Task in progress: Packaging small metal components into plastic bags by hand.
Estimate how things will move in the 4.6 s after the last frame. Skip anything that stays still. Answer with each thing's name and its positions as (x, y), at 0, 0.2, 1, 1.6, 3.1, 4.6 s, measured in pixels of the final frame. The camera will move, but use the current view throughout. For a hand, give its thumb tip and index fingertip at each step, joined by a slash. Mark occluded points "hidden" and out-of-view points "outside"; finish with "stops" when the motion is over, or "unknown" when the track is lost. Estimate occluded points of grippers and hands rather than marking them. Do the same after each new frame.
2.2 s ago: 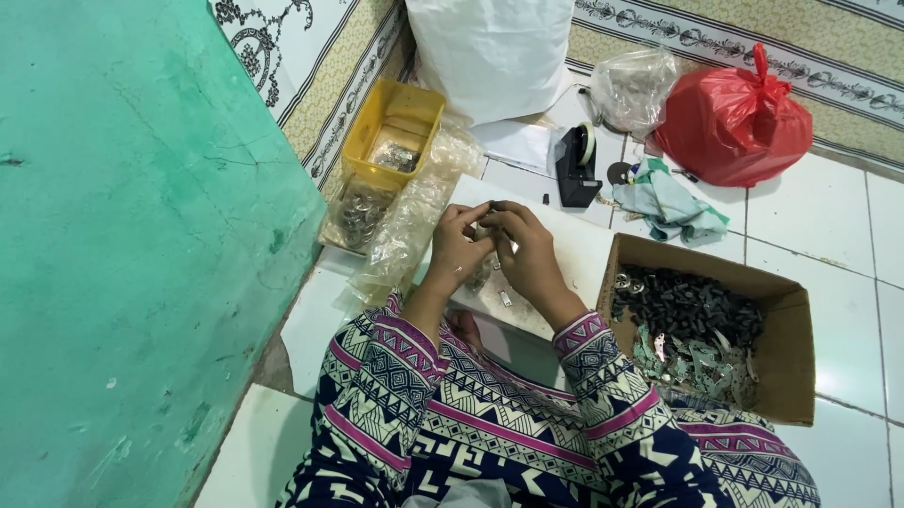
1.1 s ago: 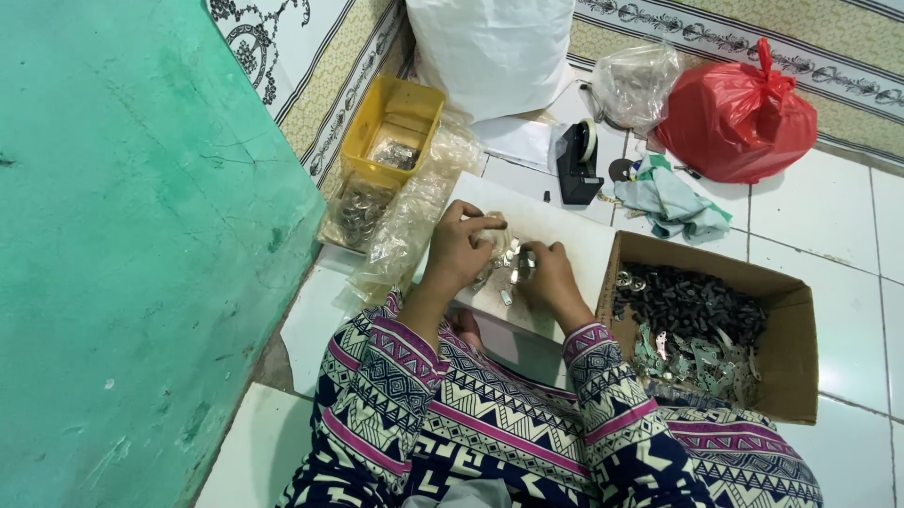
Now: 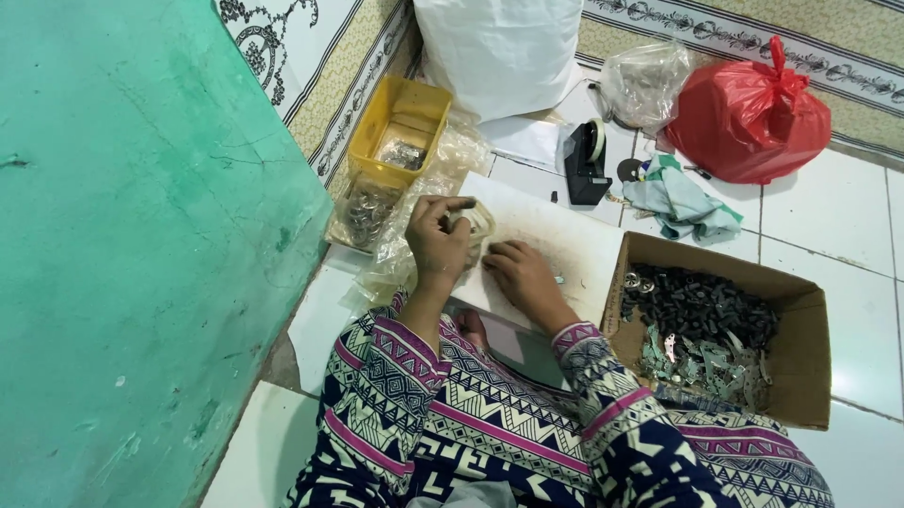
small clear plastic bag: (476, 233) (496, 240) (500, 242) (495, 244) (489, 238) (496, 234)
bunch of small shiny metal clips: (505, 262) (506, 264) (513, 274) (524, 275) (509, 263) (530, 280)
left hand: (458, 226)/(472, 204) (484, 233)/(504, 210) (485, 238)/(501, 206) (489, 236)/(497, 202) (475, 233)/(485, 199) (492, 234)/(495, 194)
right hand: (490, 266)/(484, 260) (513, 284)/(503, 261) (525, 265)/(520, 253) (516, 223)/(513, 204) (518, 279)/(529, 239) (515, 208)/(525, 187)

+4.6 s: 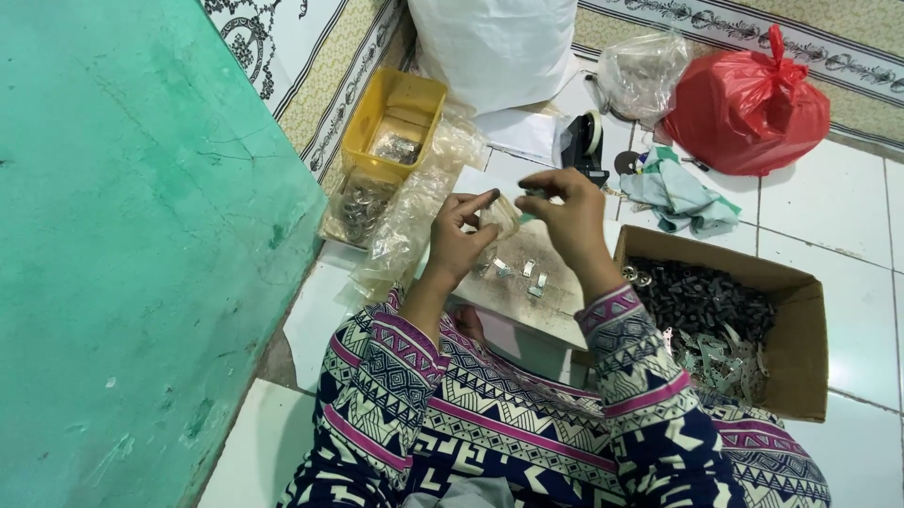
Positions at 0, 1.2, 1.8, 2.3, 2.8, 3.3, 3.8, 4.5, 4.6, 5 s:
small clear plastic bag: (494, 229) (477, 231) (474, 231) (495, 244) (503, 248) stops
bunch of small shiny metal clips: (528, 275) (530, 272) hidden hidden (542, 282) (542, 275) (514, 227) (538, 272) (539, 268) (513, 219)
left hand: (490, 229)/(493, 189) (469, 223)/(472, 184) (466, 221)/(468, 182) (495, 236)/(500, 196) (499, 240)/(508, 204) (498, 240)/(509, 205) (499, 242)/(506, 200) (497, 243)/(508, 202) (498, 244)/(509, 202) (504, 234)/(508, 193)
right hand: (513, 202)/(523, 181) (540, 292)/(534, 259) (502, 280)/(492, 267) (534, 291)/(523, 280) (543, 293)/(538, 280) (538, 286)/(538, 269) (505, 231)/(515, 208) (534, 282)/(536, 270) (534, 278)/(535, 266) (510, 230)/(519, 212)

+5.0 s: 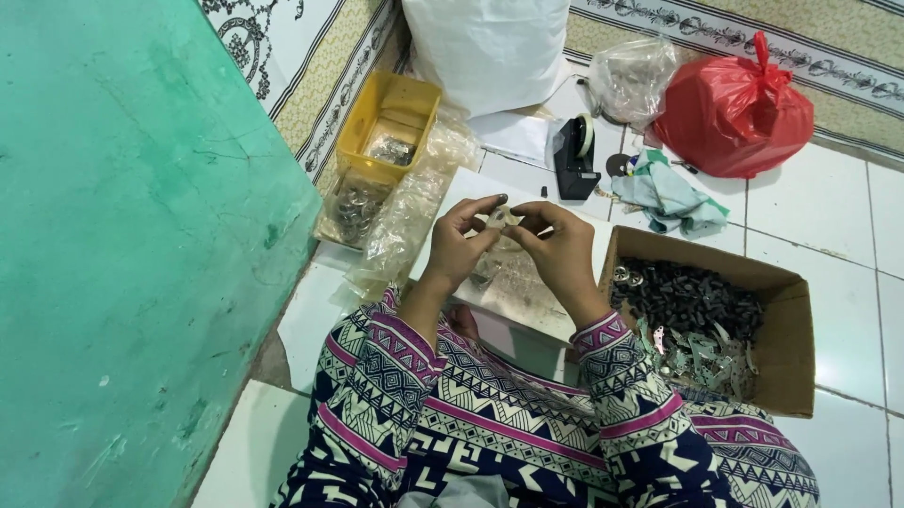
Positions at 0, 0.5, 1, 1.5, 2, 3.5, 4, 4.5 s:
small clear plastic bag: (499, 248) (528, 245) (559, 253) (571, 267) (545, 250) (538, 265) (533, 274) (537, 275)
left hand: (499, 233)/(502, 193) (505, 236)/(506, 212) (567, 273)/(557, 244) (561, 261)/(546, 262) (548, 250)/(525, 215) (525, 232)/(543, 211) (521, 249)/(523, 229) (534, 237)/(528, 239)
right hand: (504, 229)/(513, 211) (555, 221)/(561, 215) (591, 236)/(587, 225) (584, 276)/(597, 259) (575, 210)/(592, 180) (547, 244)/(571, 207) (551, 258)/(558, 234) (574, 253)/(556, 244)

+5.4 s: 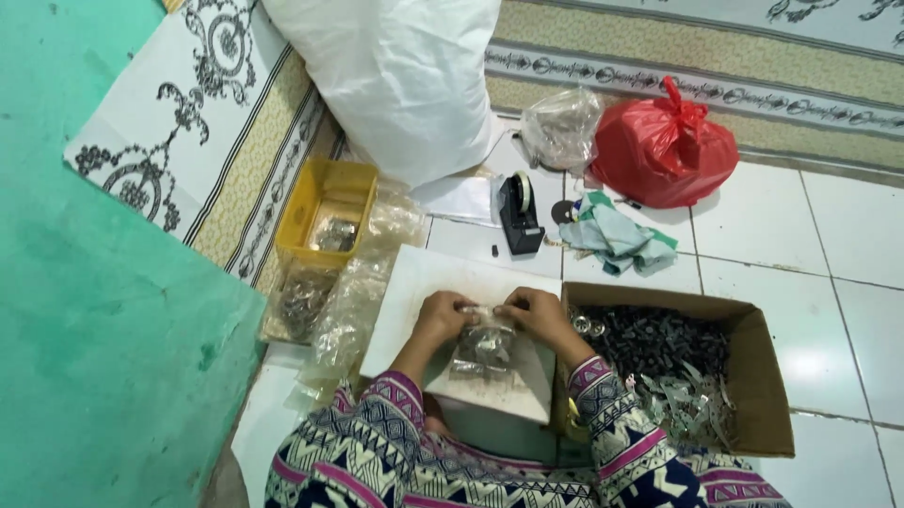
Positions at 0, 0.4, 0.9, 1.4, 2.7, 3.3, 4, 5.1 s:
small clear plastic bag: (483, 343) (484, 347) (486, 351) (488, 350) (491, 345) (489, 344) (493, 339) (500, 298)
strip of clear tape: hidden hidden (534, 220) (537, 228) (496, 312) (493, 317) (494, 313) hidden
left hand: (475, 319)/(473, 307) (475, 320)/(472, 310) (478, 321)/(474, 310) (478, 320)/(474, 312) (484, 320)/(479, 310) (484, 316)/(478, 308) (486, 321)/(480, 308) (478, 290)/(493, 271)
right hand: (497, 311)/(503, 312) (546, 225)/(547, 221) (531, 217)/(550, 222) (536, 222)/(553, 229) (496, 311)/(494, 317) (491, 322)/(496, 318) (486, 324)/(517, 297) (516, 311)/(523, 304)

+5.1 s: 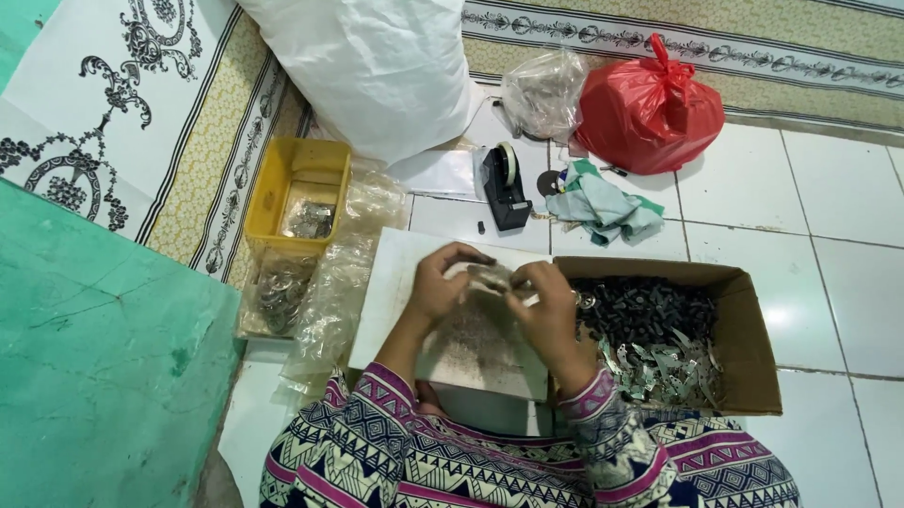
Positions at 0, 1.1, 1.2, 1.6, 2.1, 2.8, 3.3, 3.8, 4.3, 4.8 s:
small clear plastic bag: (489, 281) (461, 259) (435, 251) (330, 202) (306, 220) stops
bunch of flat silver metal plates: hidden hidden hidden hidden hidden (700, 325) (656, 338) (659, 348) (652, 351) (643, 341)
left hand: (465, 274)/(480, 253) (459, 273)/(440, 242) (433, 269)/(410, 236) (289, 222)/(276, 219) (342, 229)/(326, 223) (605, 362)/(608, 350) (621, 366)/(626, 354) (629, 356)/(635, 349) (638, 356)/(634, 348) (645, 347)/(636, 335)
right hand: (506, 294)/(512, 287) (479, 266)/(480, 258) (456, 247)/(454, 240) (336, 208)/(350, 202) (365, 237)/(373, 220) (699, 346)/(701, 333) (677, 348)/(681, 344) (680, 355)/(679, 357) (672, 354)/(675, 349) (652, 356)/(651, 350)

